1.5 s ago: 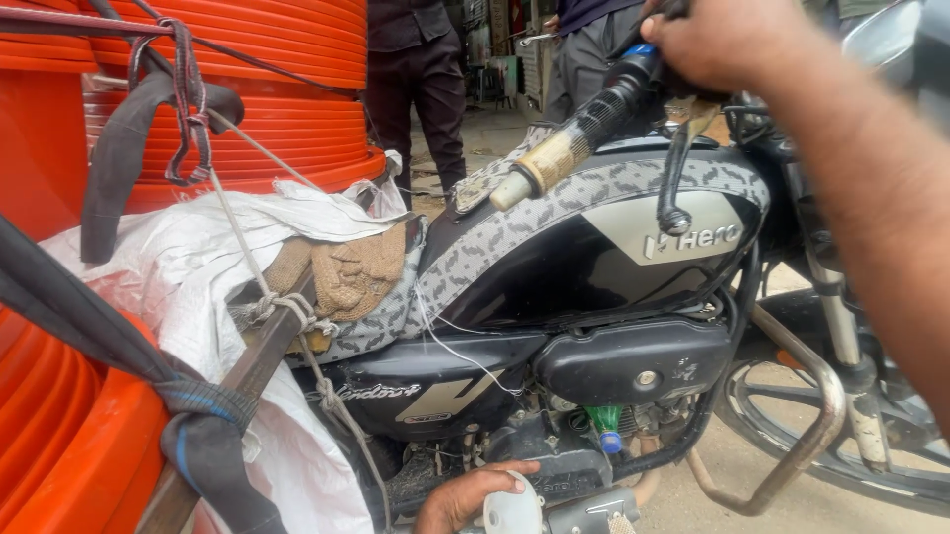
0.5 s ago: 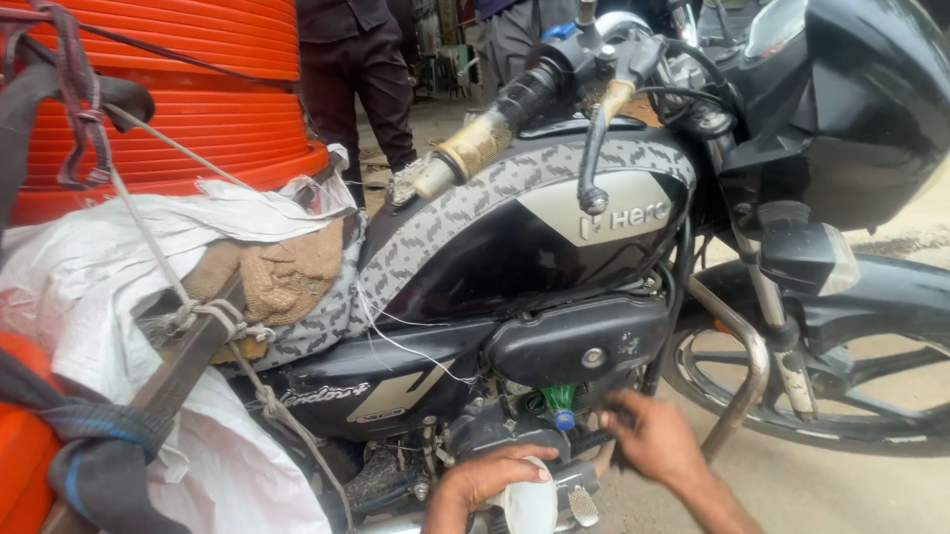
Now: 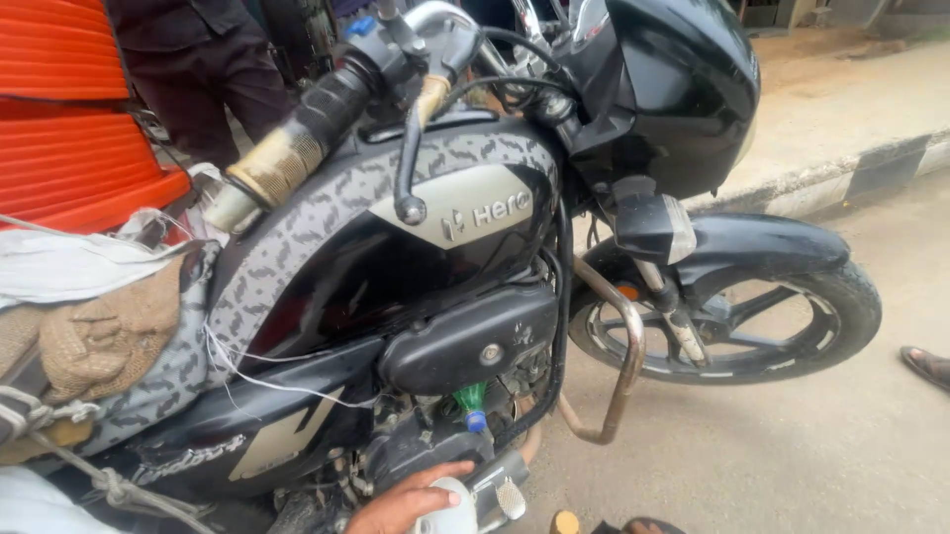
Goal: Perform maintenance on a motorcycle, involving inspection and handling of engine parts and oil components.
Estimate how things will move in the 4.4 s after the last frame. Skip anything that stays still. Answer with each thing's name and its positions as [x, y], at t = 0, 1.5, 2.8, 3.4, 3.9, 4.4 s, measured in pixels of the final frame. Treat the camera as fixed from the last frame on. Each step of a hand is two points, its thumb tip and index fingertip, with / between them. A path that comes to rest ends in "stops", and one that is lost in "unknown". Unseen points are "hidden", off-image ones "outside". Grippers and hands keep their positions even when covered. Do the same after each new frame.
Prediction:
white plastic funnel: [448, 510] outside outside outside outside outside
black cloth rag: hidden [460, 408] [511, 384] [513, 394] [527, 399] [518, 435]
left hand: [454, 496]/[470, 468] [456, 530]/[465, 511] outside/[436, 526] outside outside/[452, 518] [447, 533]/[453, 512]
right hand: outside [462, 388]/[466, 376] [541, 363]/[527, 359] [547, 362]/[537, 363] [565, 382]/[549, 390] [550, 407]/[542, 422]

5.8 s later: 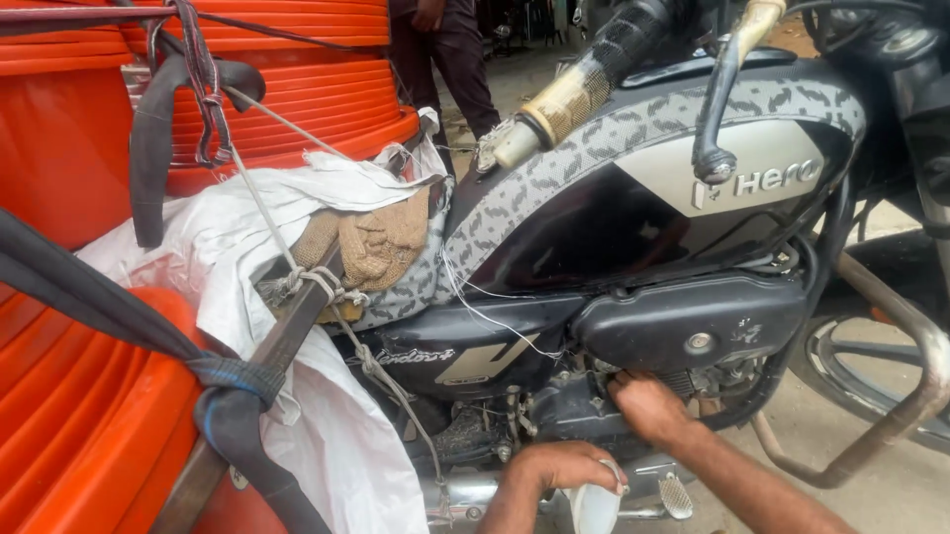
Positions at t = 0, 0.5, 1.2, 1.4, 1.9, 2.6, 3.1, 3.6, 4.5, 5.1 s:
white plastic funnel: [597, 506] [589, 490] [575, 488] [576, 484] [577, 484] [572, 470] [567, 457] [563, 454] [509, 452] [514, 455]
black cloth rag: hidden hidden hidden [622, 368] outside outside outside stops
blue-handled pliers: outside outside outside outside outside outside outside outside [600, 348] [592, 325]
left hand: [615, 489]/[622, 484] [609, 492]/[613, 486] [601, 466]/[605, 463] [603, 469]/[608, 467] [596, 460]/[611, 451] [587, 459]/[599, 436] [586, 451]/[597, 432] [572, 441]/[596, 428] [494, 425]/[547, 433] [495, 431]/[550, 448]
right hand: [629, 402]/[619, 391] [642, 417]/[617, 392] [664, 385]/[659, 375] [635, 376]/[631, 359] [686, 533]/[679, 524] outside outside outside [563, 426]/[549, 389] [564, 383]/[537, 374]

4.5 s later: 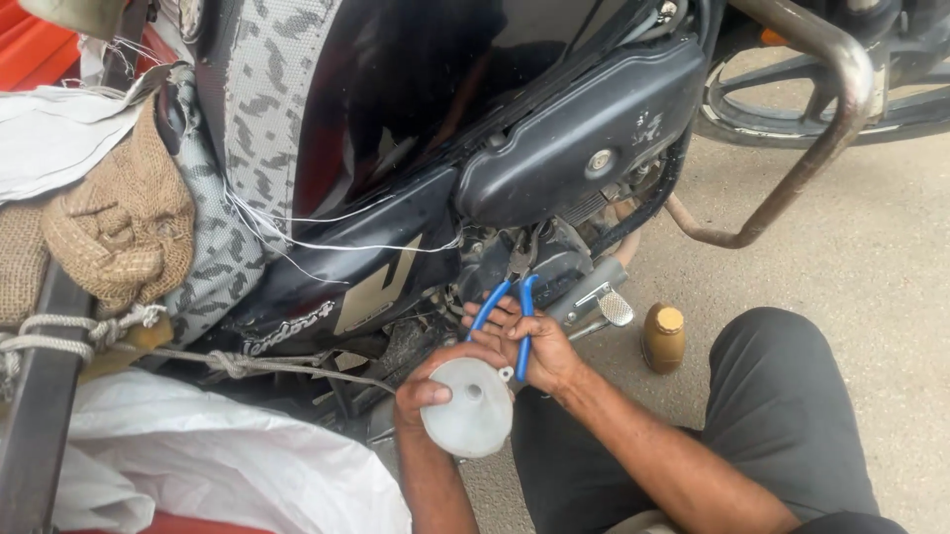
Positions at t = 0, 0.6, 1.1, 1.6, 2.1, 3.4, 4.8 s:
white plastic funnel: [466, 408] [473, 405] [475, 394] [480, 396] [478, 397] [541, 405] [522, 374]
blue-handled pliers: [512, 297] [500, 270] [509, 255] [513, 253] [518, 251] hidden hidden
left hand: [436, 393]/[499, 361] [441, 394]/[508, 372] [445, 382]/[513, 366] [445, 387]/[514, 374] [444, 387]/[512, 375] [545, 387]/[561, 354] [536, 358]/[552, 335]
right hand: [514, 335]/[485, 297] [498, 283]/[466, 282] [492, 288]/[468, 280] [494, 281]/[466, 280] [496, 283]/[477, 289] [786, 290]/[786, 260] [523, 243]/[522, 228]

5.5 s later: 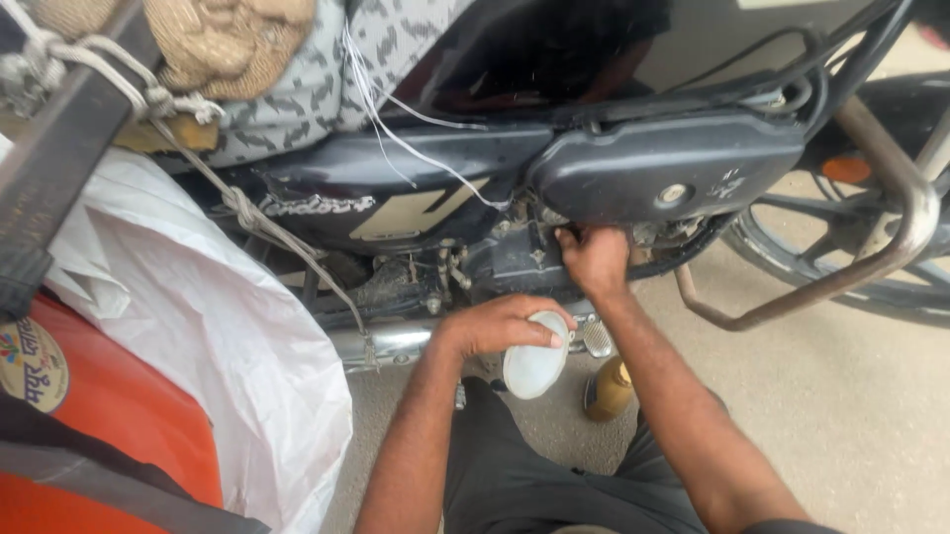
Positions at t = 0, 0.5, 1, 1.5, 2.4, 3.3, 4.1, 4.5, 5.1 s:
white plastic funnel: [536, 356] [532, 368] [533, 355] [533, 351] [544, 379] [537, 383] [502, 350] [483, 338] [436, 381]
black oil cap with dipstick: [568, 234] [567, 248] [572, 253] [572, 250] hidden hidden [582, 260] [592, 253] hidden
left hand: [557, 349]/[574, 334] [553, 349]/[571, 336] [538, 337]/[572, 320] [532, 335]/[571, 316] [537, 353]/[580, 333] [528, 354]/[571, 335] [477, 324]/[541, 304] [442, 314]/[513, 285] [385, 364]/[460, 321]
right hand: [564, 237]/[573, 234] [572, 237]/[578, 232] [586, 245]/[577, 233] [572, 250]/[577, 240] [572, 258]/[581, 247] [569, 272]/[592, 265] [578, 260]/[579, 249] [583, 243]/[581, 235] [620, 237]/[619, 232]

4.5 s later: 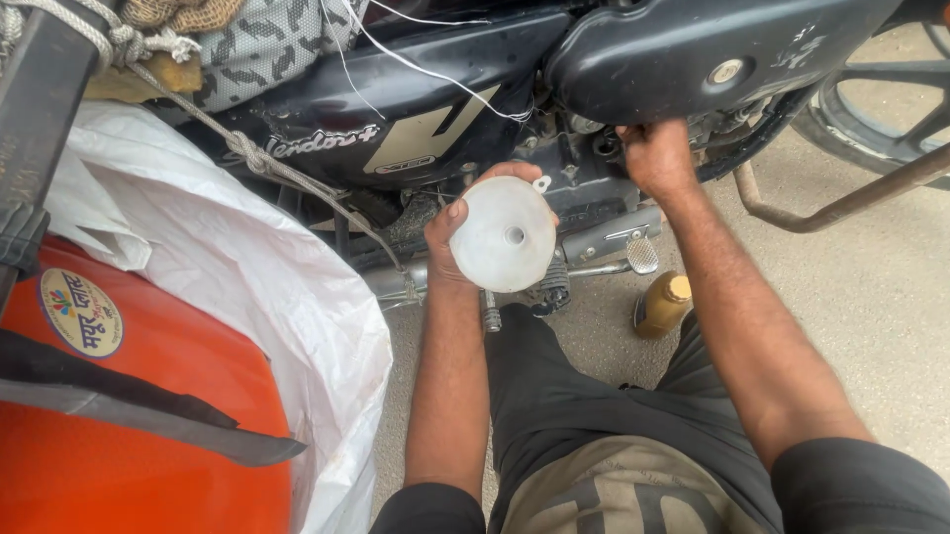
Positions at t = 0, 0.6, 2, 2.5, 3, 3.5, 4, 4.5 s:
white plastic funnel: [503, 234] [454, 282] [463, 362] [473, 360] [477, 363] [510, 356] [534, 344] [564, 354]
black oil cap with dipstick: [629, 136] hidden [606, 253] [563, 233] [557, 241] [536, 232] stops
left hand: [453, 209]/[534, 174] [395, 267]/[476, 217] [434, 351]/[463, 318] [444, 345]/[470, 315] [449, 348]/[476, 319] [485, 332]/[508, 315] [518, 314]/[538, 310] [544, 312]/[577, 315]
right hand: [618, 126]/[616, 117] [663, 111]/[661, 105] [622, 251]/[622, 248] [576, 232]/[574, 230] [584, 254]/[574, 239] [787, 363]/[802, 351] [671, 366]/[670, 356] [720, 409]/[718, 409]

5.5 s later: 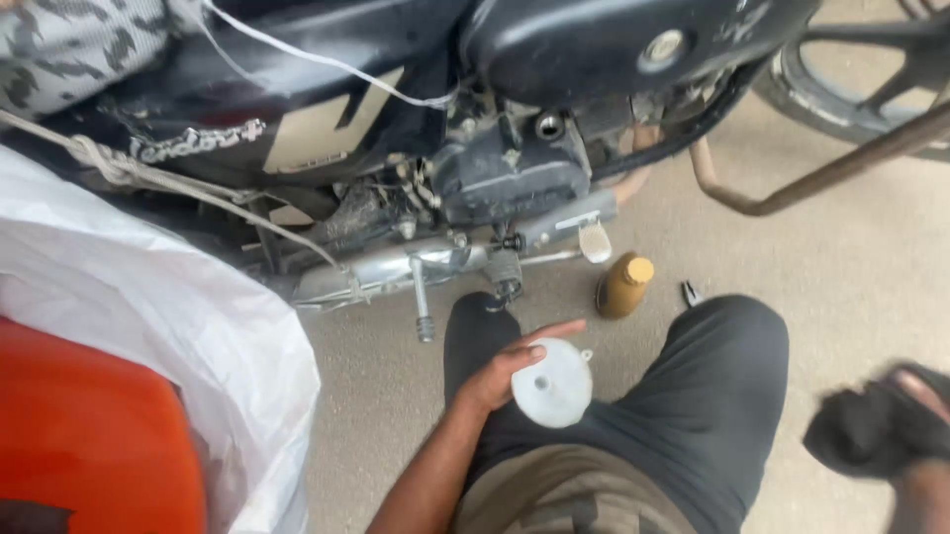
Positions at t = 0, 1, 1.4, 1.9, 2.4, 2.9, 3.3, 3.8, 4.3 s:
white plastic funnel: [552, 383] [515, 393] [497, 381] [497, 386] [488, 393] [496, 397] [509, 393] [491, 383] [490, 400]
black cloth rag: [861, 430] [588, 202] [571, 157] [563, 169] [687, 279] [599, 346] [579, 240] [595, 252] [664, 218]
left hand: [542, 364]/[577, 337] [485, 362]/[546, 317] [465, 352]/[518, 314] [463, 357]/[513, 315] [459, 363]/[516, 322] [474, 366]/[524, 326] [486, 366]/[539, 326] [464, 359]/[513, 309] [465, 368]/[512, 327]
right hand: [884, 405]/[891, 395] [583, 192]/[558, 178] [576, 176]/[522, 155] [555, 167]/[521, 141] [627, 249]/[633, 266] [556, 318]/[544, 307] [529, 195]/[502, 149] [567, 177]/[566, 145] [603, 163]/[613, 151]

